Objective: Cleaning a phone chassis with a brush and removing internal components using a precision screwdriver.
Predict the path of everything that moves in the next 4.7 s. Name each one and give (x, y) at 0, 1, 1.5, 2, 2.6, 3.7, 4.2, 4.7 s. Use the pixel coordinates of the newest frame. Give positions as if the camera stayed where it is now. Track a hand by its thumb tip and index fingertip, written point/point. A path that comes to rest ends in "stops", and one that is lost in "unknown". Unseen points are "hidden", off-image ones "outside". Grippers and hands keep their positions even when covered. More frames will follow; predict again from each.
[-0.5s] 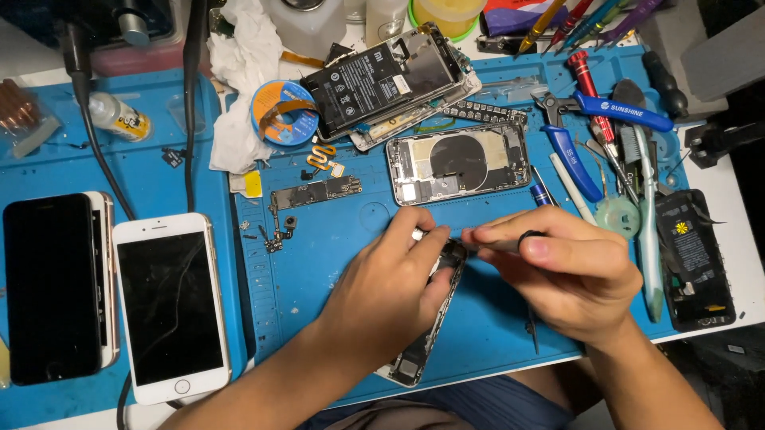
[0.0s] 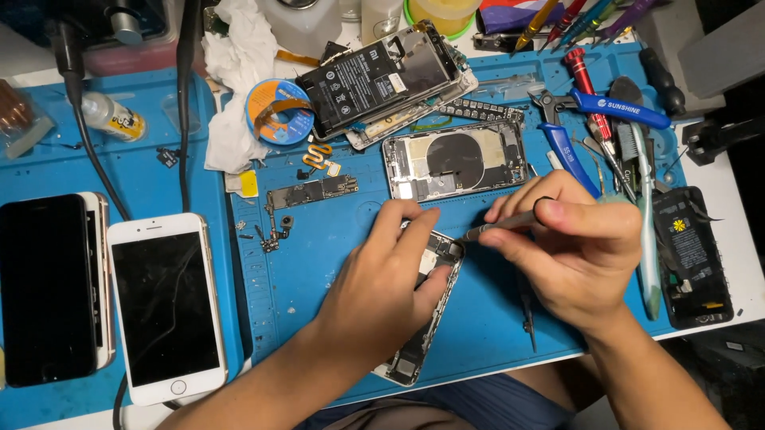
gray precision screwdriver: (504, 223) (490, 233) (497, 236) (490, 236) (514, 228) (503, 230) (503, 226) (498, 240)
left hand: (445, 270)/(438, 219) (446, 269)/(438, 218) (445, 271)/(437, 218) (447, 270)/(437, 216) (444, 278)/(441, 216) (431, 247)/(438, 213) stops
right hand: (487, 245)/(547, 213) (480, 254)/(512, 230) (479, 256)/(526, 233) (477, 257)/(510, 234) (505, 248)/(527, 219) (484, 238)/(524, 228) (483, 243)/(535, 226) (486, 256)/(523, 240)

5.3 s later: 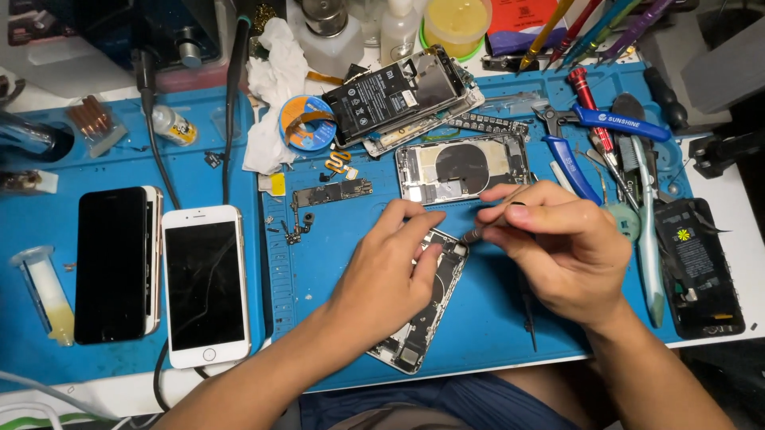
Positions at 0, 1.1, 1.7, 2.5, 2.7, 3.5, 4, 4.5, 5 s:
gray precision screwdriver: (488, 226) (491, 228) (501, 204) (504, 202) (508, 196) (508, 192) (509, 196) (513, 193) (509, 201)
left hand: (436, 249)/(444, 215) (441, 255)/(448, 222) (441, 254)/(448, 242) (443, 258)/(450, 245) (445, 259)/(449, 247) (444, 258)/(453, 249) (452, 261)/(453, 241) (455, 258)/(461, 245) (458, 257)/(460, 246)
right hand: (491, 235)/(519, 221) (485, 244)/(516, 218) (499, 219)/(538, 169) (499, 207)/(540, 164) (498, 202)/(543, 157) (504, 194)/(545, 147) (503, 194)/(544, 150) (510, 189)/(546, 142) (502, 206)/(536, 157)

